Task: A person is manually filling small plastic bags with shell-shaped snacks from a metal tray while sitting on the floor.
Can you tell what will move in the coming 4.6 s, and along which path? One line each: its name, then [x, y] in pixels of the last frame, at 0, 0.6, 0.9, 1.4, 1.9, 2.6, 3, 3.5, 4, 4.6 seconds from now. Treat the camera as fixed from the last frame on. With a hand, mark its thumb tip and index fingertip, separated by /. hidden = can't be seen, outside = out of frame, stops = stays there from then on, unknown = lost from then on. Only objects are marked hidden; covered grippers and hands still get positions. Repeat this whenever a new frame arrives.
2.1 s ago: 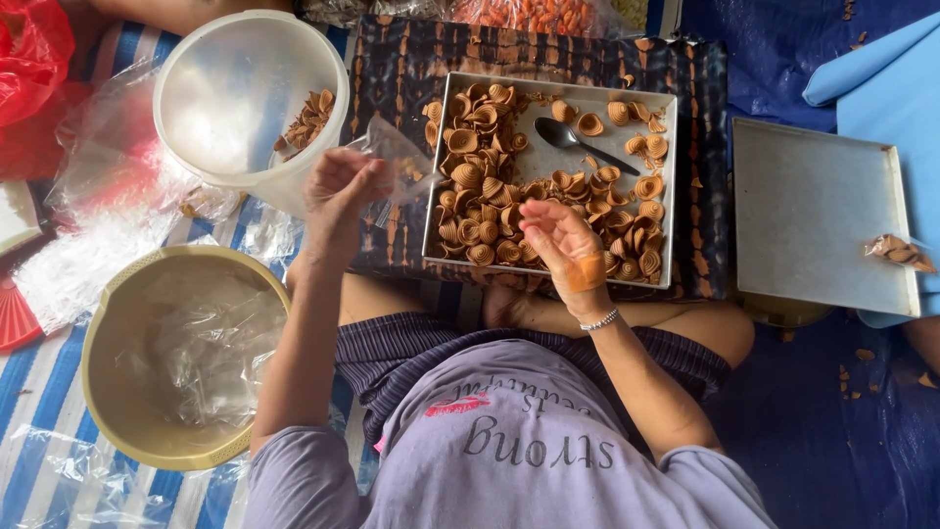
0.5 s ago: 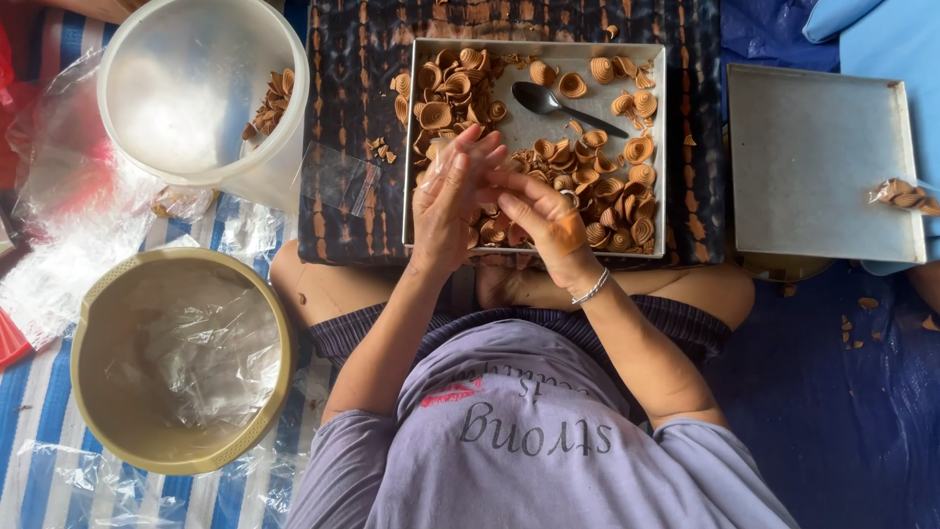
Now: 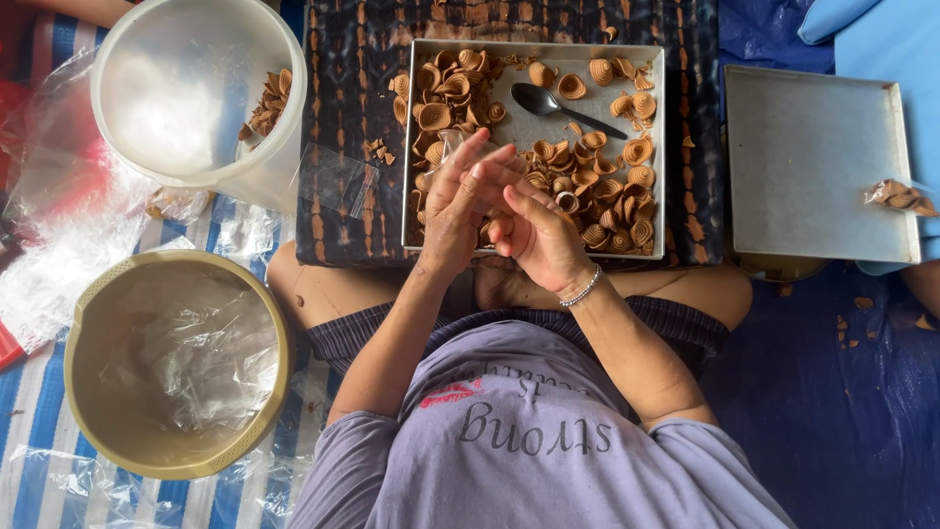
dark spoon: [561, 109] [561, 109] [561, 109] [543, 101] [452, 55] [568, 129] [541, 131] [566, 103] [574, 90] [582, 78]
small clear plastic bag: [464, 159] [463, 176] [468, 174] [397, 156] [395, 156] [412, 160] [432, 149] [468, 124] [486, 123] [435, 120]
left hand: [475, 169]/[477, 130] [456, 149]/[466, 113] [421, 127]/[450, 109] [350, 118]/[369, 93] [356, 120]/[369, 100] [373, 120]/[389, 100] [391, 110]/[406, 92] [427, 91]/[439, 74] [447, 94]/[459, 79] [396, 97]/[409, 80]
right hand: [510, 188]/[487, 165] [522, 170]/[467, 155] [554, 168]/[515, 159] [560, 106]/[553, 100] [475, 43]/[465, 45] [582, 128]/[571, 126] [517, 136]/[528, 107] [545, 122]/[552, 91] [517, 120]/[499, 96] [545, 128]/[526, 117]

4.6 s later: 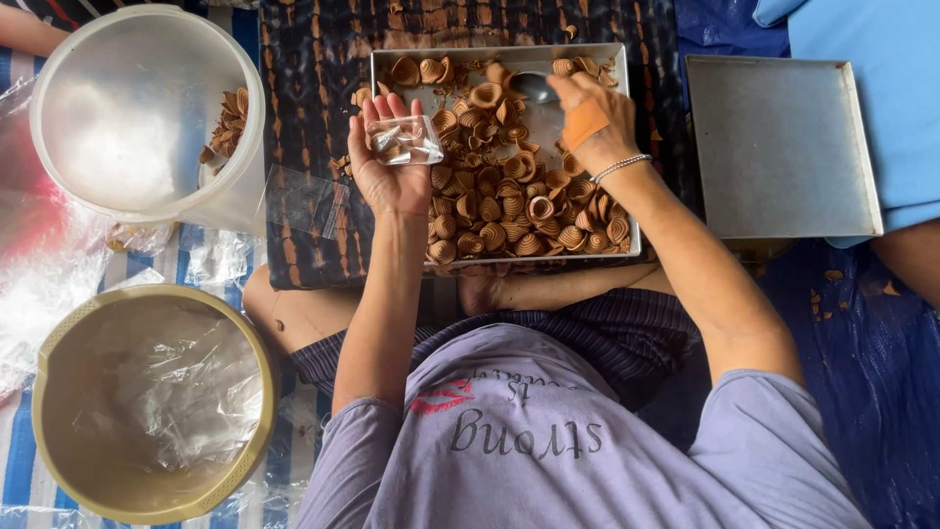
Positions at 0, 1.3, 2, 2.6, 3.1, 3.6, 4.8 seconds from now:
dark spoon: [549, 93] [504, 119] [480, 92] [521, 146] [544, 120] [474, 92] [505, 94]
small clear plastic bag: [402, 141] [435, 142] [466, 137] [411, 119] [429, 120] [454, 127] [471, 123]
left hand: [360, 121]/[373, 102] [385, 116]/[395, 96] [439, 116]/[461, 88] [382, 116]/[403, 106] [400, 124]/[412, 93] [433, 127]/[447, 111] [467, 126]/[475, 95]
right hand: [516, 143]/[495, 132] [528, 118]/[496, 112] [509, 98]/[492, 91] [539, 136]/[518, 139] [566, 120]/[541, 110] [506, 98]/[483, 87] [489, 92]/[504, 100]

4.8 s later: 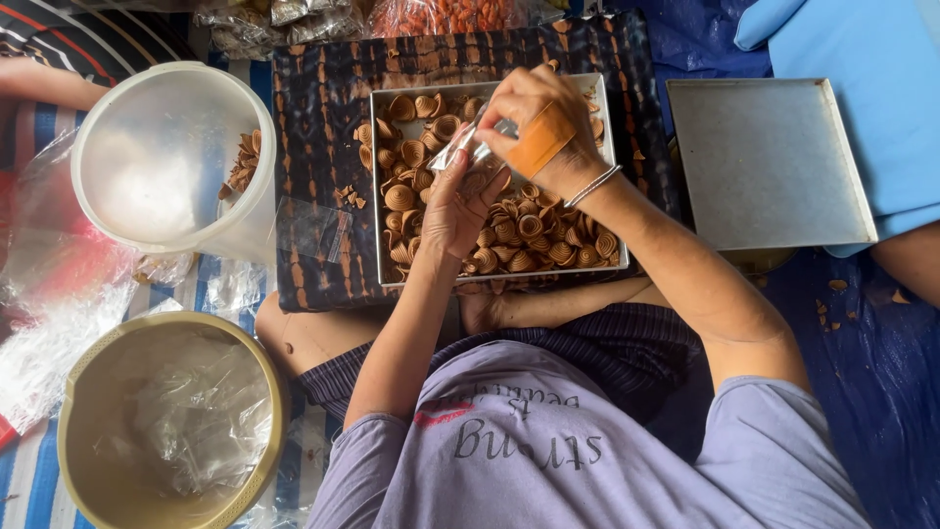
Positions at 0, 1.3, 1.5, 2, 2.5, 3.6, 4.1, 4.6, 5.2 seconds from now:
dark spoon: [499, 128] [557, 172] stops
small clear plastic bag: [463, 150] [833, 216] [825, 224] [818, 229] hidden [824, 238] hidden hidden hidden
small clear plastic bag: hidden hidden hidden hidden hidden [460, 122] [486, 99] [434, 156] [419, 158]
small clear plastic bag: hidden hidden hidden hidden hidden [459, 203] [377, 209] [374, 226] [370, 250]
left hand: [463, 156]/[471, 129] [379, 184]/[394, 157] [336, 192]/[335, 159] [188, 301]/[141, 282] [229, 362]/[234, 371] [445, 198]/[448, 162] [361, 212]/[369, 195] [434, 190]/[440, 181] [443, 170]/[433, 177]
right hand: [482, 125]/[496, 132] [852, 232]/[853, 242] [830, 253]/[834, 245] [828, 268]/[824, 253] [780, 235]/[770, 222] [484, 159]/[494, 114] [498, 138]/[508, 98] [453, 190]/[452, 152] [455, 195]/[448, 192]

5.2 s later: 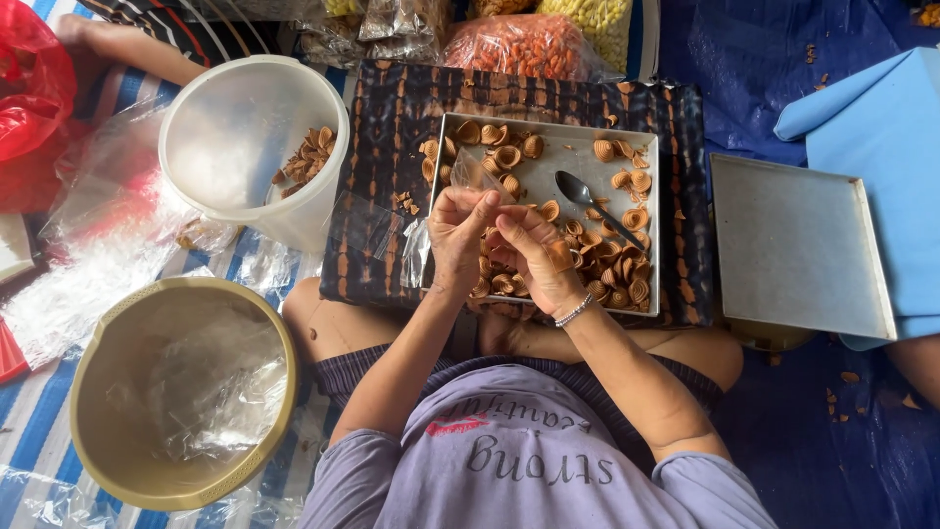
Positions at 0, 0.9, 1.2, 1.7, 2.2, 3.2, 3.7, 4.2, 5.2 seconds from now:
dark spoon: [595, 206] [595, 206] [595, 206] [595, 206] [595, 206] [617, 211] [671, 278] [649, 271] [575, 245]
small clear plastic bag: [476, 179] [487, 183] [476, 180] [483, 185] [482, 201] [448, 211] [463, 214] [444, 216] [489, 222]
left hand: [496, 195]/[485, 199] [496, 194]/[508, 176] [482, 186]/[494, 170] [492, 199]/[497, 179] [472, 193]/[477, 155] [414, 182]/[426, 157] [432, 186]/[445, 162] [414, 189]/[422, 165] [464, 192]/[473, 173]
right hand: [503, 220]/[495, 215] [526, 210]/[529, 207] [544, 207]/[552, 196] [525, 214]/[516, 189] [526, 212]/[485, 200] [646, 221]/[637, 217] [693, 277]/[687, 279] [671, 268]/[664, 272] [600, 251]/[595, 240]

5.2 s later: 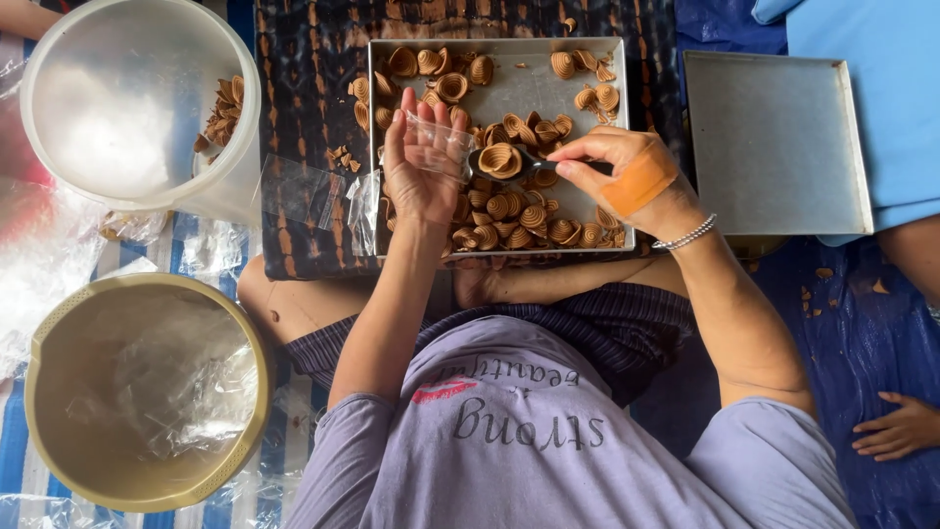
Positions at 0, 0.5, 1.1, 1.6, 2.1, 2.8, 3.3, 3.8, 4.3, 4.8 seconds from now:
dark spoon: [535, 165] [454, 137] [504, 156] [543, 164] [522, 159] [507, 135] [579, 104] [549, 162] [547, 148] [484, 115]
small clear plastic bag: [436, 148] [438, 153] [435, 132] [437, 138] [445, 126] [462, 134] [448, 129] [430, 126] [445, 136] [455, 128]
left hand: [399, 116]/[410, 90] [393, 115]/[409, 93] [416, 111]/[427, 84] [386, 115]/[422, 75] [418, 121]/[450, 81] [427, 114]/[450, 89] [412, 118]/[435, 92] [389, 118]/[410, 91] [403, 117]/[422, 89] [415, 119]/[433, 93]
right hand: [562, 168]/[556, 155] [489, 137]/[475, 126] [531, 172]/[515, 154] [569, 175]/[555, 159] [546, 173]/[533, 156] [533, 132]/[522, 126] [580, 117]/[570, 112] [552, 141]/[542, 128] [582, 155]/[566, 140] [518, 118]/[512, 105]

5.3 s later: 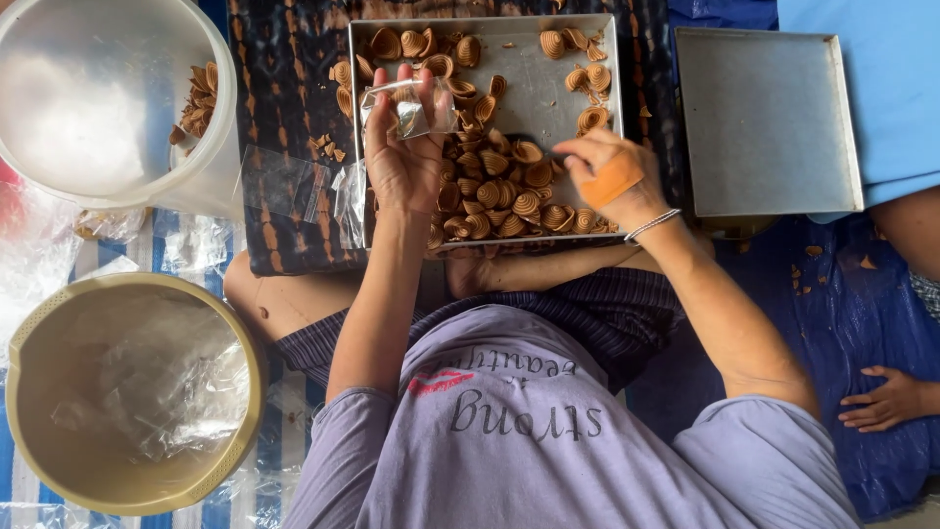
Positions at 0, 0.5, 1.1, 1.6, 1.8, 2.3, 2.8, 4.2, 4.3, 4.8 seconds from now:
dark spoon: [549, 153] [551, 150] [503, 151] [572, 144] [571, 193] stops
small clear plastic bag: [410, 109] [430, 120] [449, 125] [455, 126] [468, 132] [503, 135] [524, 138] [509, 136] [510, 136] [519, 130]
left hand: [382, 102]/[379, 72] [387, 103]/[399, 71] [404, 119]/[434, 86] [411, 120]/[440, 88] [425, 125]/[456, 89] [464, 124]/[496, 101] [530, 167]/[531, 117] [520, 154]/[518, 108] [518, 154]/[513, 101] [528, 169]/[513, 99]
right hand: [576, 156]/[558, 150] [576, 152]/[561, 141] [523, 131]/[508, 126] [602, 145]/[590, 134] [543, 139]/[540, 110] [545, 125]/[532, 104] [576, 109]/[558, 93] [531, 126]/[537, 116] [548, 108]/[545, 92] [555, 102]/[550, 96]

